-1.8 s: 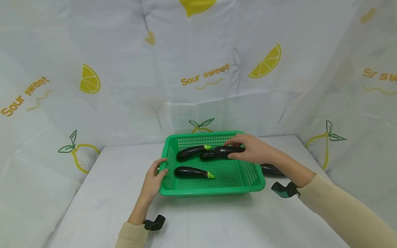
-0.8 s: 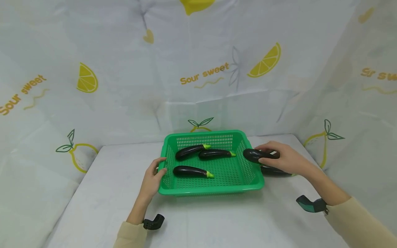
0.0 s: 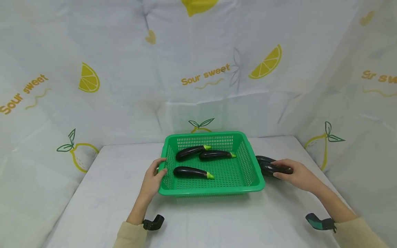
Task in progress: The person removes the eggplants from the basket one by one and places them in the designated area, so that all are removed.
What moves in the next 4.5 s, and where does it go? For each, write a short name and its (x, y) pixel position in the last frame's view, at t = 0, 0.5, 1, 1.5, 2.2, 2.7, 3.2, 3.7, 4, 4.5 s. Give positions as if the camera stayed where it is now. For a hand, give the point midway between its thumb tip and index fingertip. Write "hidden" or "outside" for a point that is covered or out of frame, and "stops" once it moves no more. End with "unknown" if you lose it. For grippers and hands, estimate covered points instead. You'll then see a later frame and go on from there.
dark purple eggplant: (277, 169) (278, 179) (278, 182) (281, 180) stops
left hand: (170, 164) (170, 164) (170, 164) (170, 164) (170, 164) (168, 162) (174, 158) (192, 162) (197, 164) (200, 168)
right hand: (278, 170) (276, 180) (275, 182) (276, 172) (262, 165) (259, 166) stops

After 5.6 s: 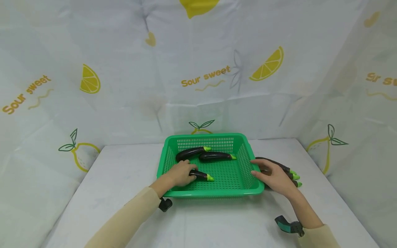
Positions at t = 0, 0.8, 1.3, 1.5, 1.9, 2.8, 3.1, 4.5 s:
dark purple eggplant: (194, 174) (190, 171) (184, 166) (180, 164) (170, 160) (148, 154) (144, 154) (149, 162)
left hand: (201, 175) (196, 171) (188, 166) (184, 165) (172, 161) (150, 155) (145, 155) (153, 162)

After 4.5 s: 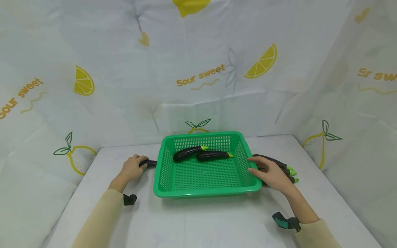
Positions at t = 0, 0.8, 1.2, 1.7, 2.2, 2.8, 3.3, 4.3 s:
left hand: (151, 163) (148, 155) (154, 149) (164, 145) (176, 144) (188, 141) (197, 140) (203, 146)

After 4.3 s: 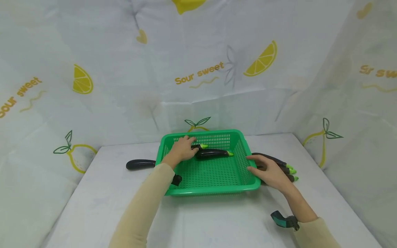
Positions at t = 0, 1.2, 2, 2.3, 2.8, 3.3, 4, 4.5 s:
dark purple eggplant: (191, 149) (192, 156) (190, 145) (190, 144) (190, 146) (186, 149) (165, 154) (146, 157)
left hand: (202, 145) (201, 156) (199, 145) (198, 144) (196, 145) (192, 149) (170, 155) (152, 157)

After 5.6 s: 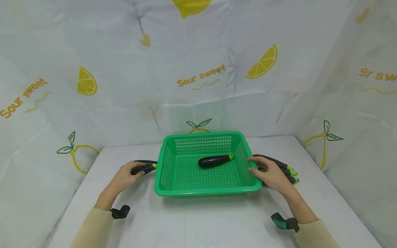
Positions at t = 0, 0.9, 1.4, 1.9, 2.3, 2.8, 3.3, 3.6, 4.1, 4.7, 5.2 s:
dark purple eggplant: (143, 169) (145, 173) (144, 177) stops
left hand: (148, 170) (152, 173) (151, 168) (152, 157) (158, 150) (171, 145) (185, 139) (194, 136) (204, 133) (216, 137) (218, 144)

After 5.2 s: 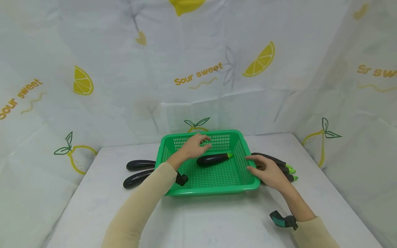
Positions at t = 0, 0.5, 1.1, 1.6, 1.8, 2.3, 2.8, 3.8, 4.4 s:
dark purple eggplant: (214, 159) (214, 159) (215, 158) (214, 160) (213, 158) (209, 154) (203, 148) (174, 141) (159, 145)
left hand: (216, 143) (220, 151) (222, 158) (221, 159) (220, 157) (215, 152) (208, 148) (177, 141) (161, 145)

